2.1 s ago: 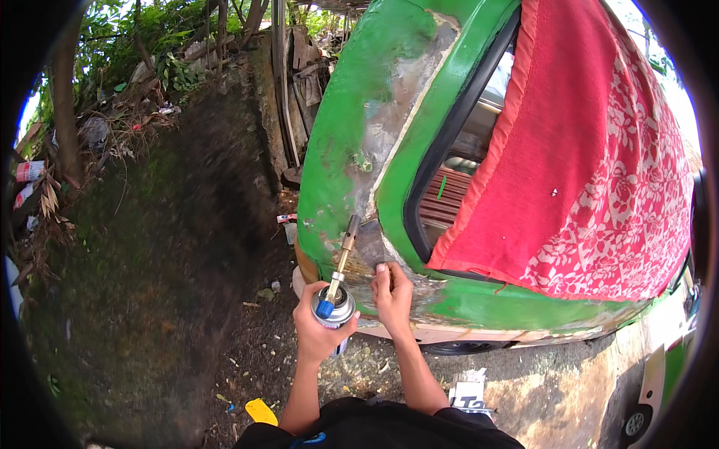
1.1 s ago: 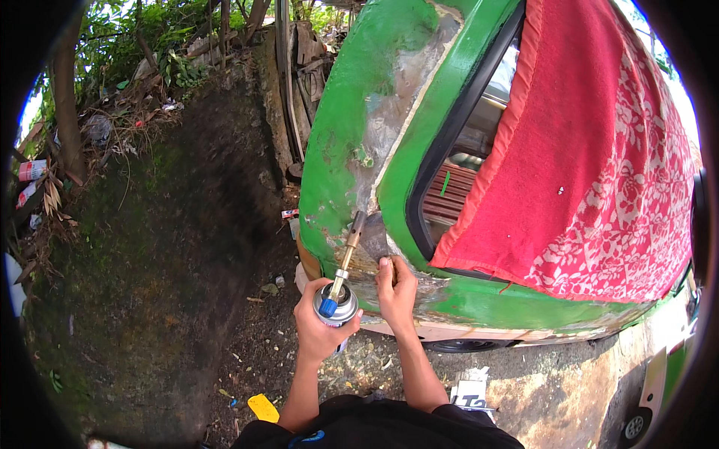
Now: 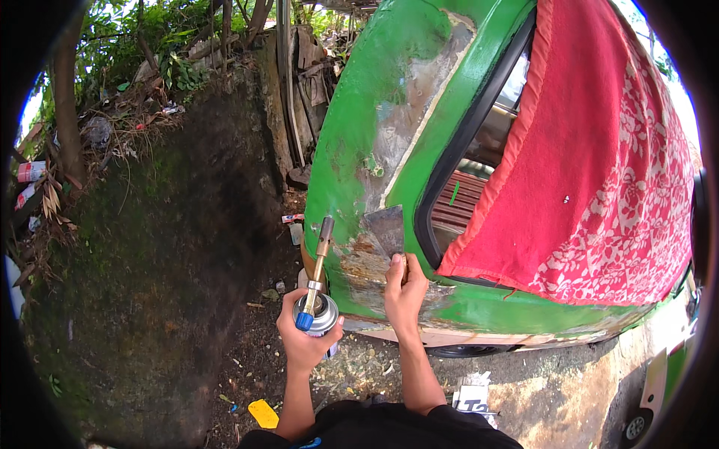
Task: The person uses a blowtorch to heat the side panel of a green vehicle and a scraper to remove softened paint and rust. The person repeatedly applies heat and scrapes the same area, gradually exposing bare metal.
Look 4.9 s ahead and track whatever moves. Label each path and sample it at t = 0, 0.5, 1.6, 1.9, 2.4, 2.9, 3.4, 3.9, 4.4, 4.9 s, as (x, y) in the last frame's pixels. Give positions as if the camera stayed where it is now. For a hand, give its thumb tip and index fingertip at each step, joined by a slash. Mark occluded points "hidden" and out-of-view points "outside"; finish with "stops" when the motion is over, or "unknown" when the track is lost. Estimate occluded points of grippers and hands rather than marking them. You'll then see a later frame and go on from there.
gas canister blowtorch with blue knob: (316, 311) (317, 309) (310, 320) (313, 321) (312, 318) (318, 323) (310, 325) stops
metal scraper with wooden handle: (391, 241) (389, 220) (390, 242) (392, 239) (390, 237) (391, 235) (390, 238) (391, 242) (385, 241) (389, 227)
left hand: (342, 320)/(312, 294) (344, 322)/(314, 296) (337, 330)/(306, 305) (340, 331)/(309, 306) (339, 328)/(309, 304) (345, 333)/(315, 307) (337, 334)/(308, 309) (342, 338)/(312, 313) (340, 332)/(309, 307) (338, 333)/(307, 310)
right hand: (395, 255)/(393, 265) (394, 238)/(394, 250) (394, 257)/(391, 266) (397, 252)/(392, 268) (392, 254)/(389, 271) (393, 249)/(392, 263) (391, 253)/(388, 266) (394, 256)/(391, 267) (388, 255)/(384, 270) (388, 245)/(385, 258)

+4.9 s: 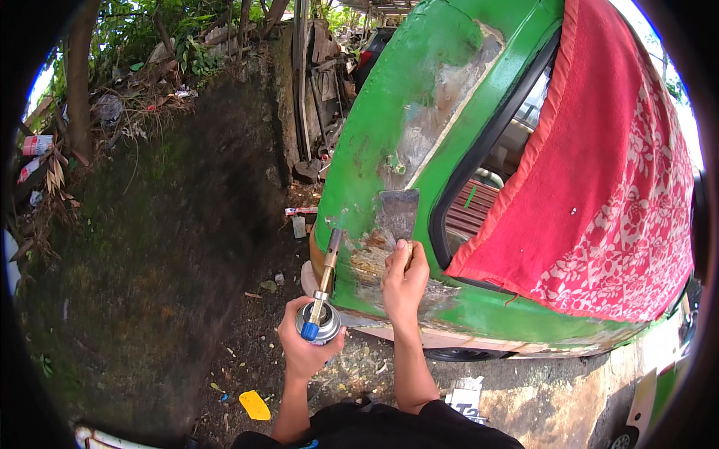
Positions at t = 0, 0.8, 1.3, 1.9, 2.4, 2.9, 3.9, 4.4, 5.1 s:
gas canister blowtorch with blue knob: (318, 320) (339, 313) (341, 307) (340, 309) (345, 305) (337, 302) (325, 302) (323, 310) (325, 311)
metal scraper with wooden handle: (401, 227) (402, 239) (408, 234) (414, 252) (430, 223) (434, 220) (408, 245) (392, 241) (396, 240)
left hand: (343, 329)/(315, 304) (363, 326)/(337, 298) (366, 321)/(340, 293) (363, 324)/(339, 295) (369, 320)/(345, 290) (361, 314)/(334, 286) (351, 314)/(323, 286) (350, 322)/(319, 293) (352, 324)/(323, 294)
right hand: (399, 244)/(394, 257) (408, 255)/(395, 268) (413, 250)/(411, 260) (420, 269)/(418, 283) (439, 234)/(447, 240) (443, 231)/(453, 235) (410, 263)/(405, 273) (388, 256)/(384, 270) (390, 255)/(385, 274)

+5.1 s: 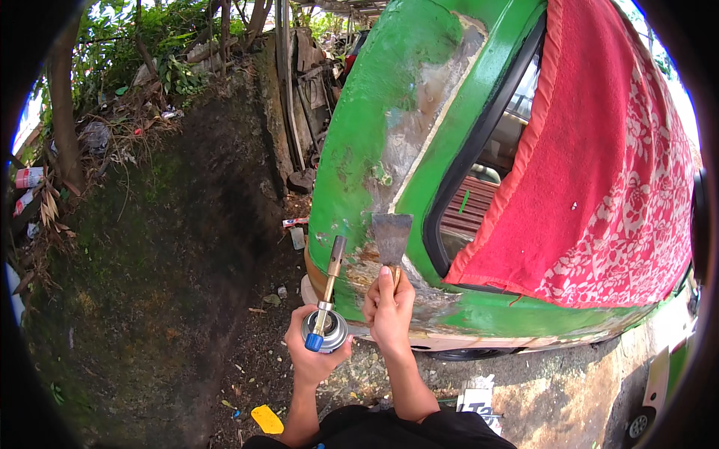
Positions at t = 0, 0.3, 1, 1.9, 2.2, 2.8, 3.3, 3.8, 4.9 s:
gas canister blowtorch with blue knob: (324, 328) (321, 328) (316, 343) (328, 362) (333, 375) (353, 382) (382, 397) (398, 405) (423, 381)
metal scraper with wooden handle: (391, 251) (390, 247) (373, 344) (396, 328) (405, 345) (410, 334) (424, 343) (439, 369) (459, 328)
left hand: (353, 339)/(321, 311) (348, 338)/(316, 311) (342, 353)/(311, 327) (352, 372)/(324, 349) (355, 384)/(330, 363) (374, 383)/(348, 372) (403, 398)/(377, 389) (417, 409)/(395, 396) (443, 383)/(419, 372)
right hand: (385, 267)/(382, 287) (382, 263)/(380, 282) (376, 356)/(385, 355) (395, 346)/(405, 344) (405, 359)/(413, 362) (417, 344)/(421, 350) (430, 351)/(433, 358) (447, 376)/(445, 387) (472, 328)/(462, 343)

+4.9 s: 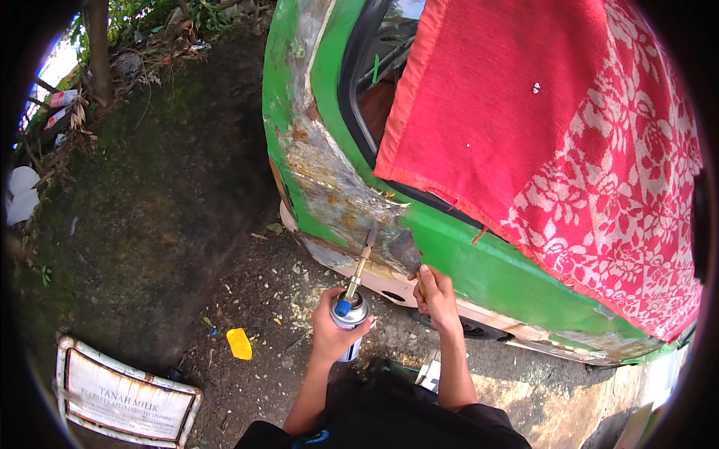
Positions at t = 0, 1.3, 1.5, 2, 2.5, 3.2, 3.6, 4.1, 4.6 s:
gas canister blowtorch with blue knob: (349, 306) (355, 304) (348, 302) (325, 297) (336, 298) (357, 296) (362, 292) (336, 289) (320, 295)
metal scraper with wooden handle: (410, 259) (408, 253) (410, 249) (413, 238) (417, 240) (417, 240) (427, 243) (431, 221) (420, 220)
left hand: (372, 319)/(348, 294) (375, 316)/(352, 291) (370, 313)/(346, 289) (350, 302)/(321, 285) (359, 303)/(333, 285) (380, 309)/(356, 285) (382, 303)/(360, 280) (360, 295)/(334, 280) (346, 299)/(318, 284)
right hand: (425, 263)/(412, 280) (424, 258)/(414, 271) (421, 259)/(415, 269) (421, 250)/(424, 248) (424, 251)/(427, 254) (424, 251)/(428, 252) (433, 255)/(439, 257) (437, 237)/(447, 233) (422, 233)/(433, 228)

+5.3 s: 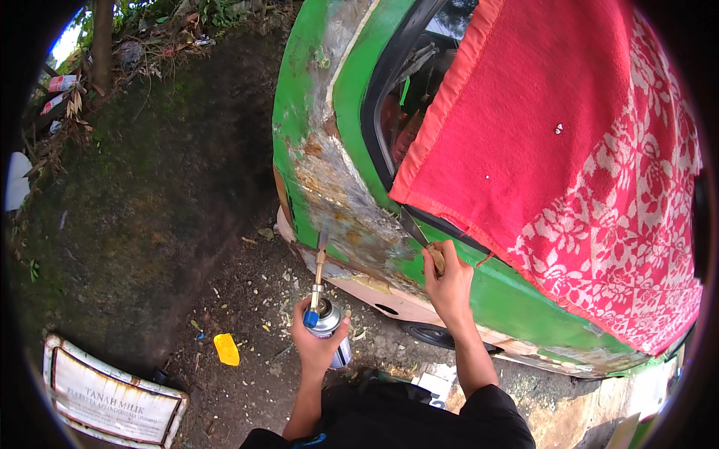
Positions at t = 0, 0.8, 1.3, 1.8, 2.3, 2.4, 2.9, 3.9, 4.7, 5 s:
gas canister blowtorch with blue knob: (322, 315) (322, 319) (339, 316) (362, 309) (364, 308) (365, 308) (357, 308) (317, 308) (305, 319) (304, 318)
metal scraper with wooden handle: (419, 237) (395, 224) (414, 265) (426, 274) (424, 270) (425, 269) (426, 265) (420, 234) stops
left hand: (347, 319)/(319, 302) (346, 325)/(319, 309) (363, 325)/(337, 305) (382, 321)/(359, 297) (384, 321)/(359, 297) (386, 321)/(360, 297) (380, 320)/(355, 298) (343, 312)/(311, 297) (332, 321)/(301, 305) (330, 319)/(300, 304)
right hand: (421, 250)/(431, 247) (402, 243)/(414, 240) (420, 277)/(429, 279) (432, 285)/(438, 288) (431, 281)/(437, 285) (432, 281)/(437, 284) (434, 276)/(439, 279) (425, 247)/(436, 244) (423, 248)/(433, 250) (420, 249)/(432, 250)

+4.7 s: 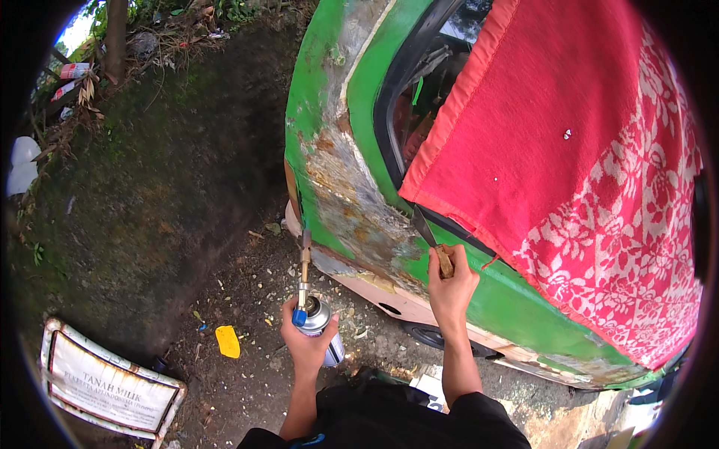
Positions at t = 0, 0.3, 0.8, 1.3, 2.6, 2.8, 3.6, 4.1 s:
gas canister blowtorch with blue knob: (310, 313) (309, 312) (324, 309) (326, 313) (356, 308) (353, 307) (352, 304) (348, 303)
metal scraper with wooden handle: (430, 238) (429, 240) (428, 235) (437, 243) (435, 254) (430, 251) (417, 247) (413, 241)
left hand: (336, 317)/(307, 299) (334, 314)/(306, 298) (350, 316)/(321, 298) (352, 319)/(323, 300) (382, 316)/(355, 296) (379, 316)/(351, 296) (376, 312)/(350, 292) (374, 312)/(347, 291)
right hand: (430, 249)/(440, 251) (427, 250)/(439, 251) (432, 250)/(444, 254) (437, 257)/(449, 260) (437, 266)/(447, 268) (433, 264)/(444, 264) (417, 265)/(431, 254) (415, 257)/(427, 251)

